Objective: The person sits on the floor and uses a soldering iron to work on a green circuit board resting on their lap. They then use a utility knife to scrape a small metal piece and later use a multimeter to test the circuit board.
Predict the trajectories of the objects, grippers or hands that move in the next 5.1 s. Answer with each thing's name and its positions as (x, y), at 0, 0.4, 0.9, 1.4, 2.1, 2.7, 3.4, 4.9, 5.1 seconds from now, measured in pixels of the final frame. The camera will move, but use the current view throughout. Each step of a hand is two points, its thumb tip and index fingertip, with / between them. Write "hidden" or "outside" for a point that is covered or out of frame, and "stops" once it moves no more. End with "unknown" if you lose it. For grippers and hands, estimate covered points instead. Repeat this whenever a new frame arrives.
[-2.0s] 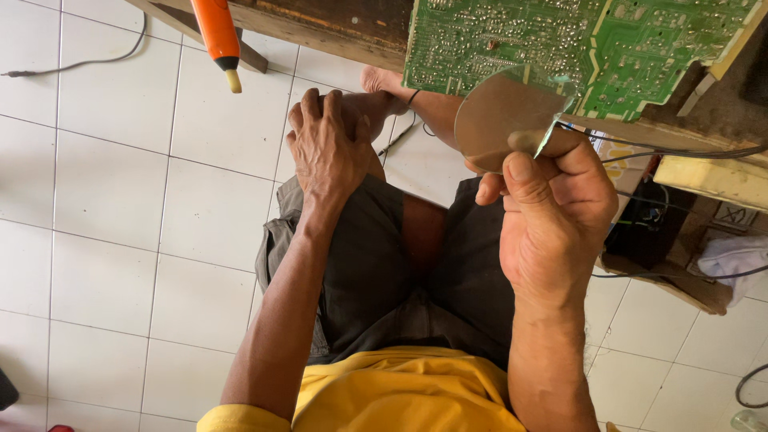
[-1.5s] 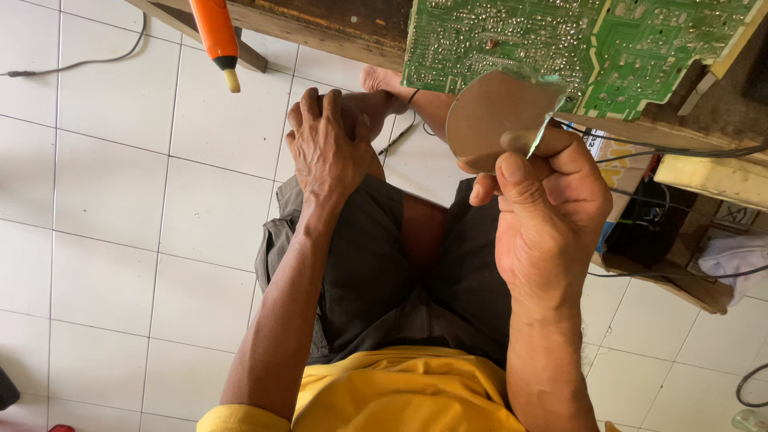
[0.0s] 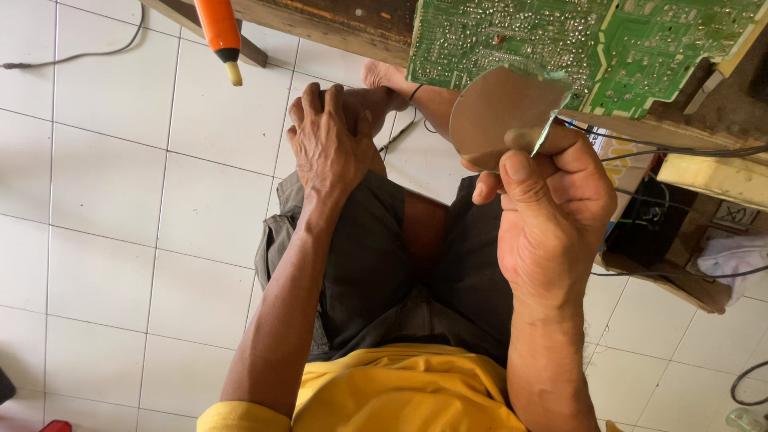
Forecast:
round chipped glass lens: (506, 115) (506, 115) (458, 155) (439, 168) (456, 138) (500, 126) (492, 113) (499, 110) (499, 109)
yellow utility knife: (739, 48) (739, 48) (739, 48) (739, 48) (767, 3) (752, 131) (568, 175) (528, 160) (527, 160)
left hand: (366, 125)/(342, 101) (367, 125)/(343, 102) (399, 177)/(408, 140) (421, 195)/(420, 187) (450, 176)/(433, 128) (483, 169)/(464, 104) (482, 154)/(468, 89) (483, 157)/(473, 91) (483, 156)/(476, 92)
right hand: (512, 163)/(517, 150) (511, 165)/(518, 152) (471, 191)/(470, 182) (709, 132)/(714, 124) (696, 97)/(735, 53) (601, 120)/(615, 114) (502, 99)/(523, 113) (500, 101)/(503, 87) (499, 101)/(495, 81)

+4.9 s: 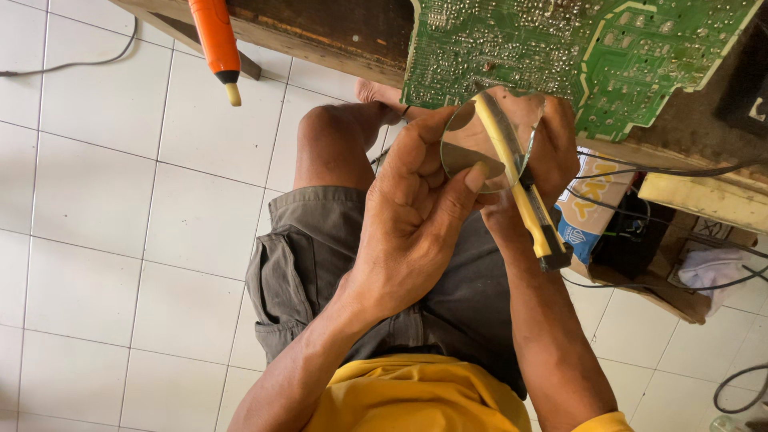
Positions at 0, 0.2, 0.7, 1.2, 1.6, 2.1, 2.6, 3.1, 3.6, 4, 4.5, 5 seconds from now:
right hand: (492, 129)/(494, 115) (491, 130)/(486, 109) (493, 123)/(485, 107) (501, 122)/(498, 128) (486, 122)/(490, 106) (498, 128)/(501, 130) (483, 132)/(486, 125) (484, 133)/(487, 133) (476, 135)/(491, 145) (484, 137)/(493, 145) (479, 131)/(492, 134) (476, 142)/(489, 127)

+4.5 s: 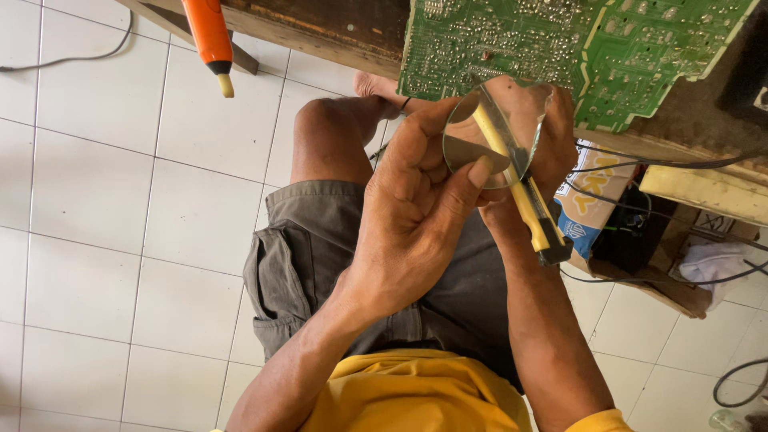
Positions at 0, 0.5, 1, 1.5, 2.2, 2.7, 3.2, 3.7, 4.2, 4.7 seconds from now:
yellow utility knife: (520, 181) (517, 181) (518, 180) (519, 182) (519, 180) (519, 180) (527, 183) (521, 181) (540, 185) (527, 185)
right hand: (477, 123)/(490, 126) (474, 133)/(488, 118) (471, 128)/(485, 116) (488, 122)/(488, 113) (475, 124)/(486, 117) (473, 122)/(488, 121) (528, 117)/(520, 124) (494, 141)/(491, 103) (517, 114)/(511, 97) (487, 121)/(496, 99)

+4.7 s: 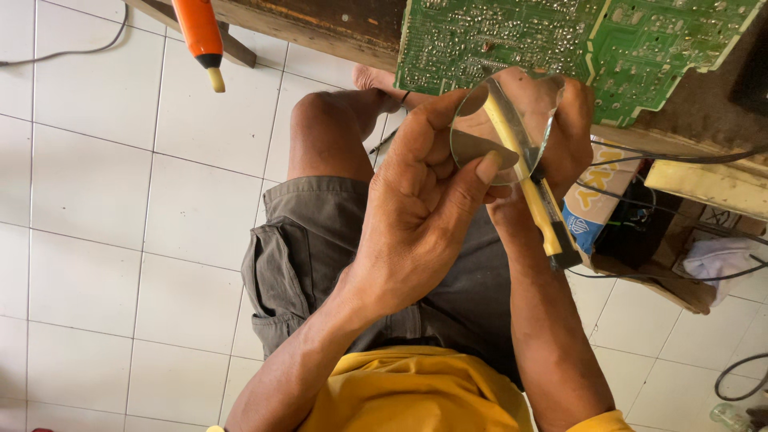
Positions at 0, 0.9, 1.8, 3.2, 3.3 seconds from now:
round chipped glass lens: (503, 126) (503, 126) (485, 134) outside outside
yellow utility knife: (528, 180) (525, 179) (590, 204) (719, 53) (719, 53)
left hand: (490, 172)/(478, 103) (491, 174)/(478, 106) (469, 180)/(457, 113) outside (115, 21)/outside
right hand: (487, 115)/(496, 92) (501, 112)/(509, 114) (519, 125)/(529, 130) (603, 186)/(617, 184) (593, 181)/(611, 172)

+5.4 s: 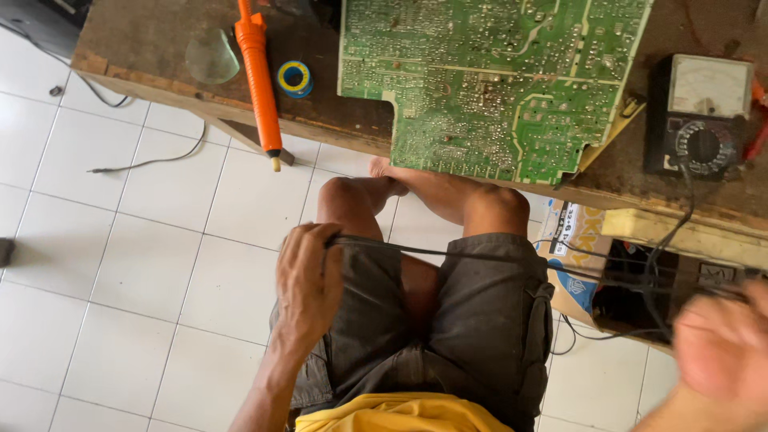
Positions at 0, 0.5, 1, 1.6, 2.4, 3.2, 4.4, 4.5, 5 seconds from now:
wooden paintbrush with red tip: (626, 57) (626, 57) (630, 75) (398, 233) (432, 206) (639, 125) stops
grey multimeter probe: hidden hidden hidden hidden hidden hidden (536, 168) (529, 164) (508, 158)
black multimeter probe: (314, 242) (333, 264) (339, 259) (332, 266) (342, 258) (370, 273) (406, 241) (406, 228) (409, 200)
left hand: (337, 250)/(342, 235) (344, 266)/(341, 259) (349, 261)/(344, 261) (351, 259)/(347, 262) (351, 261)/(346, 257) (382, 276)/(388, 261) (362, 252)/(387, 203) (370, 225)/(407, 196) (431, 188)/(421, 165)
right hand: outside (586, 247)/(564, 253) (644, 89)/(628, 74) (406, 237)/(405, 234) (429, 212)/(423, 199) (658, 130)/(684, 108) (517, 170)/(514, 148) (505, 164)/(503, 144) (475, 159)/(475, 143)

